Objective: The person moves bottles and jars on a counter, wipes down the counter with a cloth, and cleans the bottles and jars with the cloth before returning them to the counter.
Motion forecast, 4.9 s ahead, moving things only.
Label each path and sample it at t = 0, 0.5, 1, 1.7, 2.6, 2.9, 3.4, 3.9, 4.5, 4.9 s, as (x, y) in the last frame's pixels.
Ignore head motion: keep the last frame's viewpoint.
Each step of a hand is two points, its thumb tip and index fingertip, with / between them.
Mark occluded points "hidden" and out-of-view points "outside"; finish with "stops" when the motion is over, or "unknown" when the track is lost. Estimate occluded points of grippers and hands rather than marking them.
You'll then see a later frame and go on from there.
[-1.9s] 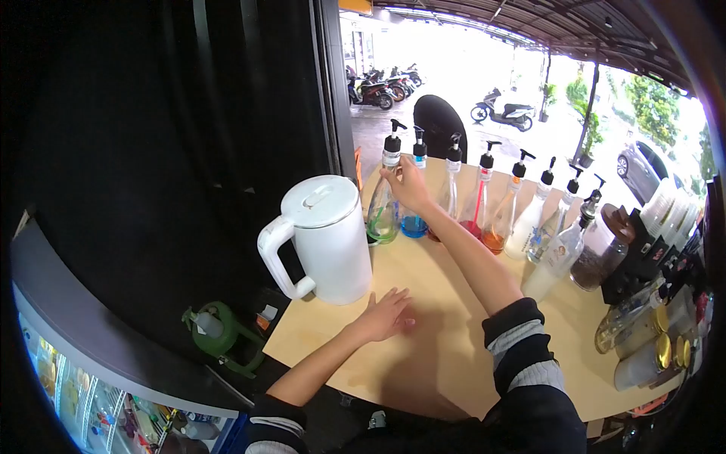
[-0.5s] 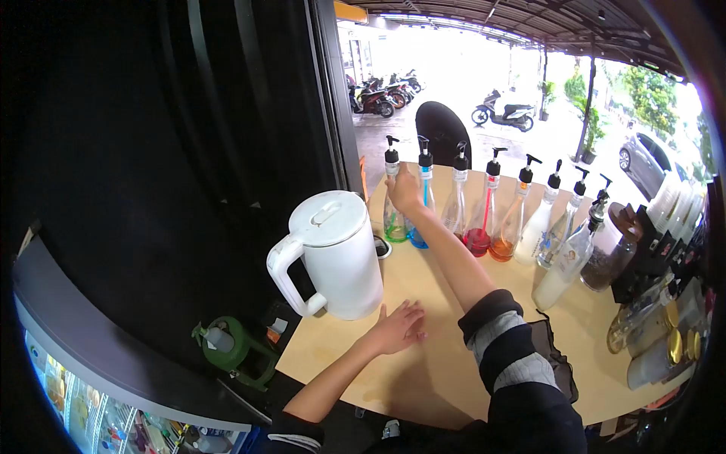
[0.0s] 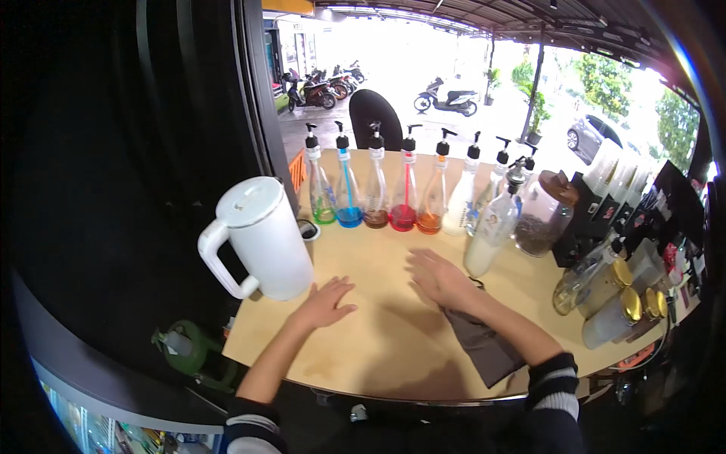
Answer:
dark brown cloth: (485, 343) (427, 301) (378, 303) (380, 287) (458, 390) (356, 380) (222, 357) (382, 336) (338, 275) (308, 264)
white electric kettle: (265, 239) (265, 239) (265, 239) (265, 239) (265, 239) (265, 239) (265, 239) (265, 247) (243, 277) (242, 276)
left hand: (355, 309)/(351, 287) (344, 316)/(343, 294) (314, 307)/(313, 289) (259, 322)/(257, 305) (253, 399)/(239, 385) (218, 394)/(208, 382) (197, 336)/(191, 323) (223, 272)/(226, 262) (183, 312)/(198, 307) (180, 311)/(200, 310)
right hand: (417, 279)/(413, 258) (402, 297)/(404, 271) (359, 320)/(343, 301) (372, 288)/(365, 270) (443, 371)/(438, 346) (351, 356)/(362, 329) (228, 358)/(222, 341) (380, 313)/(392, 293) (321, 282)/(317, 260) (285, 267)/(278, 254)

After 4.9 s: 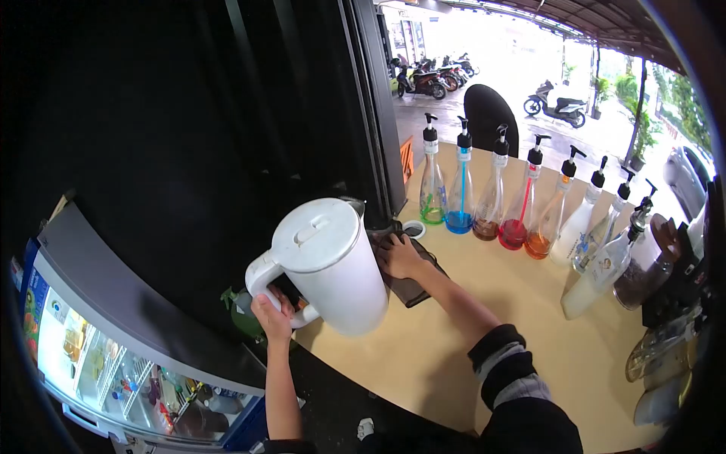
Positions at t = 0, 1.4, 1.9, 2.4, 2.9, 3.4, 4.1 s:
dark brown cloth: (406, 267) (471, 305) (450, 291) (526, 317) (464, 302) (338, 336) (469, 401)
white electric kettle: (332, 268) (334, 271) (332, 270) (365, 235) stops
left hand: (255, 293)/(277, 294) (255, 293)/(277, 294) (257, 293)/(277, 292) (301, 245)/(313, 250) (296, 272)/(279, 249) (276, 335)/(270, 316) (350, 358)/(353, 334)
right hand: (380, 262)/(374, 247) (453, 314)/(443, 291) (428, 290)/(426, 267) (503, 309)/(518, 285) (436, 292)/(444, 269) (310, 324)/(315, 301) (437, 401)/(459, 379)

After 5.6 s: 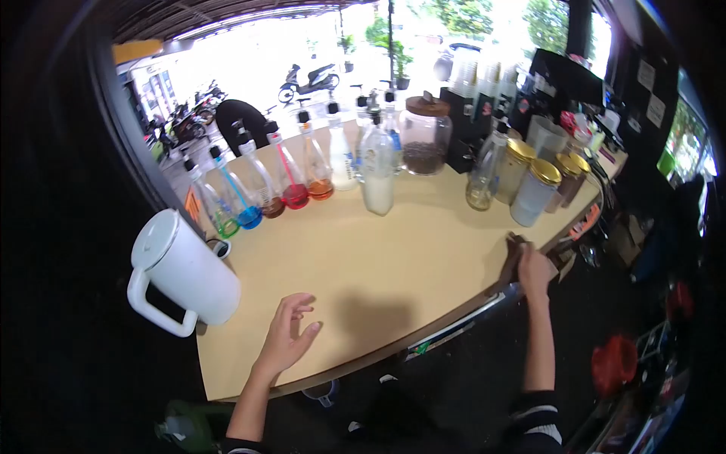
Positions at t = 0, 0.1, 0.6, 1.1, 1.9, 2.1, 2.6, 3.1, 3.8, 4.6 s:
dark brown cloth: (517, 257) (526, 243) (371, 253) (466, 253) (283, 359) (381, 296) (550, 261) (416, 296) (368, 348) (570, 295)
left hand: (319, 327)/(311, 300) (299, 332)/(287, 306) (254, 364)/(243, 343) (221, 392)/(211, 376) (247, 387)/(244, 370) (297, 367)/(294, 351) (323, 352)/(322, 338) (243, 405)/(239, 392) (306, 392)/(307, 380) (539, 290)/(533, 271)
right hand: (524, 248)/(528, 246) (534, 234)/(537, 226) (356, 273)/(348, 259) (452, 261)/(453, 244) (281, 390)/(269, 378) (364, 322)/(353, 304) (555, 245)/(553, 243) (398, 305)/(393, 279) (351, 367)/(337, 353) (570, 280)/(562, 266)

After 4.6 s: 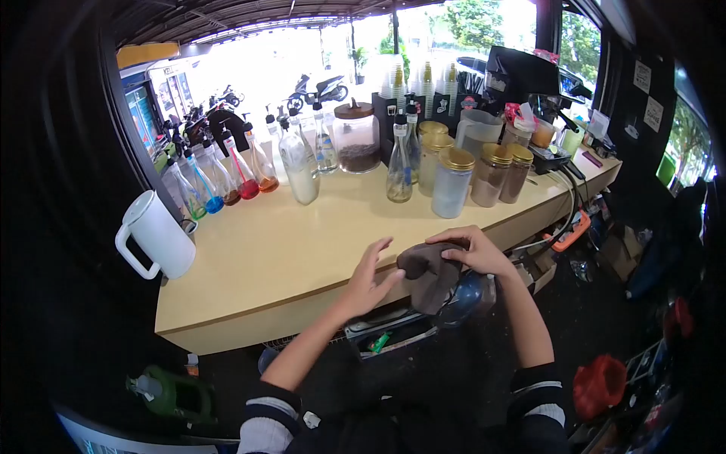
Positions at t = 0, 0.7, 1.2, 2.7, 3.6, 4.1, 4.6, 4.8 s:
dark brown cloth: (431, 272) (419, 282) (365, 301) (332, 265) (325, 267) stops
clear pump bottle with blue print: (399, 168) (399, 168) (399, 168) (399, 168) (362, 177) (318, 188) (220, 214) (198, 209)
clear pump bottle with blue print: (413, 151) (413, 151) (413, 151) (413, 151) (413, 151) (396, 145) (281, 168) (238, 180)
left hand: (395, 263)/(389, 243) (411, 265)/(413, 255) (318, 278)/(317, 268) (319, 228)/(324, 215) (371, 183)/(359, 157) (327, 195)/(315, 171) (230, 220)/(216, 199) (207, 212)/(192, 195)
right hand: (444, 259)/(428, 241) (454, 271)/(445, 241) (419, 267)/(417, 255) (359, 194)/(374, 171) (391, 130)/(404, 116) (391, 123)/(398, 117) (282, 144)/(285, 133) (238, 162)/(240, 151)

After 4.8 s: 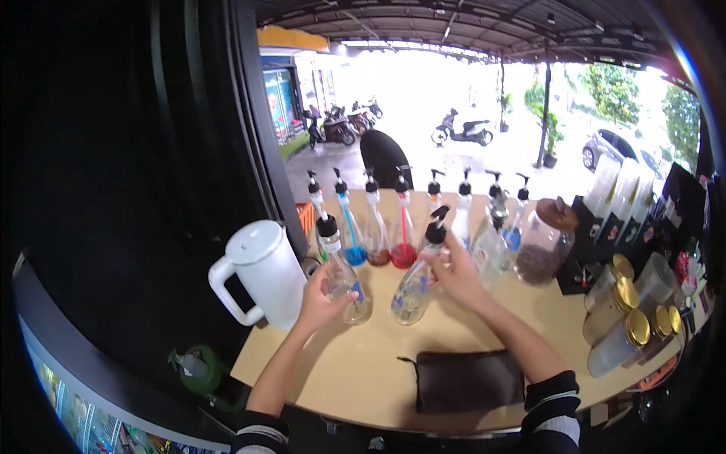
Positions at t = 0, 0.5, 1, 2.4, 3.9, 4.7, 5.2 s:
dark brown cloth: (467, 381) (467, 381) (467, 381) (462, 380) (460, 370) (551, 373) (450, 327)
clear pump bottle with blue print: (343, 281) (335, 255) (333, 250) stops
clear pump bottle with blue print: (417, 280) (364, 249) (358, 246) stops
glass bottle of milky liquid with pourer: (490, 247) (490, 247) (490, 247) (436, 253) (383, 246) stops
left hand: (356, 297)/(339, 261) (346, 267)/(324, 239) (342, 260)/(322, 235) (453, 275)/(427, 265) (414, 292)/(407, 265) (410, 402)/(398, 386) outside
right hand: (426, 256)/(431, 237) (354, 220)/(364, 211) (345, 221)/(357, 214) (481, 386)/(474, 371) (443, 363)/(445, 341) (547, 371)/(559, 349) (424, 352)/(415, 333)

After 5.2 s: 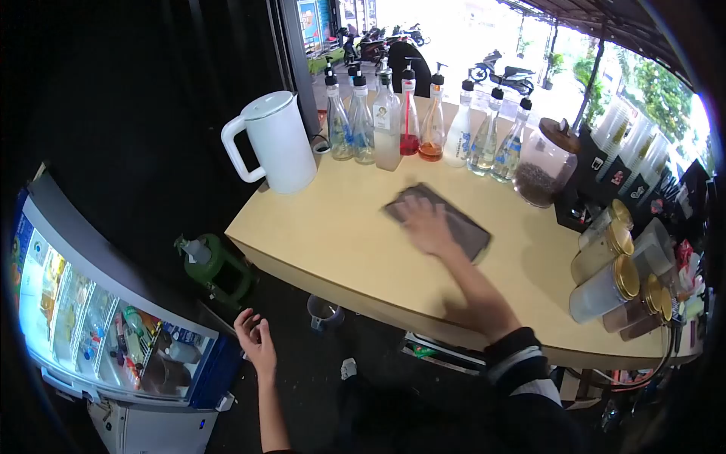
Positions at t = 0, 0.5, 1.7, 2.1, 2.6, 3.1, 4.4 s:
dark brown cloth: (440, 222) (469, 302) (598, 375) (573, 408) (620, 357) (587, 362) (492, 221)
gold-lidded jar of white powder: (604, 291) (604, 291) (604, 291) (604, 291) (600, 306) (576, 311) (338, 156)
left hand: (262, 322)/(248, 311) (383, 276)/(370, 256) (603, 343)/(605, 339) (606, 387)/(615, 367) (603, 335)/(606, 286) (585, 354)/(601, 302) (359, 166)/(321, 138)
right hand: (406, 227)/(401, 207) (433, 309)/(433, 283) (615, 391)/(619, 391) (600, 384)/(597, 362) (601, 346)/(613, 332) (609, 332)/(623, 311) (494, 193)/(482, 194)

